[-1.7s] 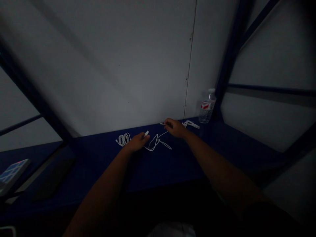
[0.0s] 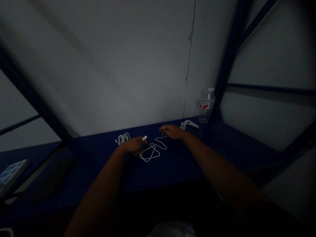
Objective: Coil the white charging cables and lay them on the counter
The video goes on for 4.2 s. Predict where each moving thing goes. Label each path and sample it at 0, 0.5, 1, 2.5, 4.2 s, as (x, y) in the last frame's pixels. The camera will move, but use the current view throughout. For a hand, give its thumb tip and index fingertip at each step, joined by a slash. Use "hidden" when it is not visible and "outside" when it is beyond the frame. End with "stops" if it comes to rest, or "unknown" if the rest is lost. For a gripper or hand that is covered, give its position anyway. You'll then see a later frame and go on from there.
white charging cable: (152, 151) (149, 138) (150, 138) (153, 139) (146, 141)
left hand: (148, 140)/(147, 143) (139, 126)/(144, 134) (144, 131)/(147, 133) (145, 132)/(150, 133) (140, 128)/(148, 140)
right hand: (163, 131)/(159, 132) (164, 128)/(161, 129) (163, 127)/(160, 129) (153, 129)/(155, 135) (151, 133)/(153, 138)

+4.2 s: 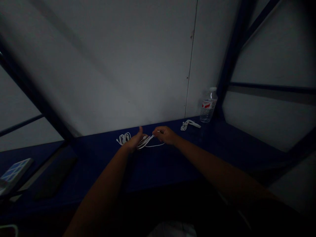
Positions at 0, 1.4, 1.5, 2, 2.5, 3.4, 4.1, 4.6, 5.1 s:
white charging cable: (147, 141) (147, 134) (146, 132) (138, 128) (137, 128) (146, 140) (155, 139) (153, 135) (149, 132)
left hand: (141, 127)/(149, 139) (150, 133)/(152, 139) (151, 132)/(152, 137) (138, 124)/(136, 126) (139, 124)/(137, 125) (146, 129)/(152, 137) (160, 152)/(160, 141) (160, 141)/(157, 141) (157, 132)/(157, 129)
right hand: (152, 133)/(154, 138) (150, 133)/(149, 133) (150, 131)/(151, 132) (148, 138)/(149, 128) (152, 140)/(147, 136) (151, 137)/(147, 129) (153, 133)/(155, 133) (155, 129)/(157, 135) (154, 126)/(153, 129)

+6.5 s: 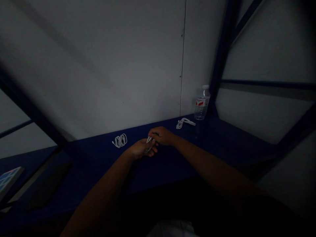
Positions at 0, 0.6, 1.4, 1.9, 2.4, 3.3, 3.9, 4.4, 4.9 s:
white charging cable: (149, 142) (152, 136) (147, 135) (148, 136) (149, 136) (150, 137) (146, 134) stops
left hand: (156, 142)/(157, 146) (152, 135)/(152, 144) (147, 134)/(146, 143) (149, 135)/(148, 144) unknown
right hand: (149, 136)/(149, 139) (160, 129)/(157, 128) (187, 126)/(187, 126) (185, 124)/(182, 123) (178, 119)/(177, 119) (155, 134)/(154, 134) (161, 130)/(161, 131) (162, 129)/(161, 131) (163, 138)/(162, 138)

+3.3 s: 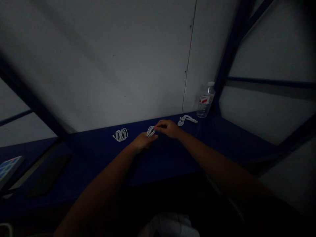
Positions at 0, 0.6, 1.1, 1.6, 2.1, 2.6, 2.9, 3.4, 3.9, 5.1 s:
white charging cable: (151, 132) (147, 129) (146, 130) (146, 129) (151, 138) (153, 140) (154, 137) (153, 137) (156, 133) (149, 130)
left hand: (157, 134)/(156, 137) (155, 134)/(151, 136) (153, 134)/(149, 137) (151, 135)/(146, 136) (160, 147)/(157, 145) (160, 147)/(159, 146) (158, 140)/(159, 133) (157, 138)/(157, 142) (157, 136)/(156, 140) (151, 133)/(149, 136)
right hand: (155, 129)/(154, 129) (162, 125)/(161, 127) (163, 125)/(162, 126) (163, 134)/(163, 134) (150, 137)/(147, 132) (151, 136)/(156, 137) (151, 129)/(156, 135) (151, 130)/(156, 137) (157, 123)/(155, 129) (166, 138)/(164, 137)

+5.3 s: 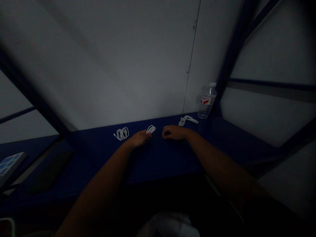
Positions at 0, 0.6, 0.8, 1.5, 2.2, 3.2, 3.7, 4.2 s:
white charging cable: (151, 130) (152, 132) (154, 135) (156, 138) (154, 134) (154, 130) (154, 129) (152, 129)
left hand: (152, 133)/(151, 136) (153, 136)/(152, 139) (154, 138)/(154, 142) (157, 137)/(154, 145) (154, 133)/(155, 136) (152, 130)/(154, 135) (151, 128)/(152, 133) (151, 126)/(152, 133)
right hand: (165, 139)/(163, 139) (162, 137)/(161, 138) (159, 134)/(157, 135) (157, 132)/(156, 133) (151, 140)/(148, 133) (154, 137)/(150, 127) (154, 135)/(152, 128) (153, 133)/(153, 130)

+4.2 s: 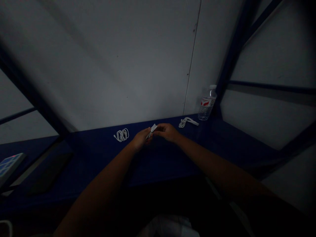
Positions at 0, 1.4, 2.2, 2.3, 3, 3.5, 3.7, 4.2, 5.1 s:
white charging cable: (152, 130) (150, 132) (147, 140) (147, 140) (147, 141) (147, 144) hidden hidden (151, 137)
right hand: (154, 134)/(153, 131) (155, 135)/(155, 135) (154, 137)/(149, 135) (154, 137)/(149, 135) (156, 139)/(150, 140) (155, 142)/(153, 142) (156, 143)/(153, 143) (154, 143)/(152, 142) (155, 132)/(155, 134)

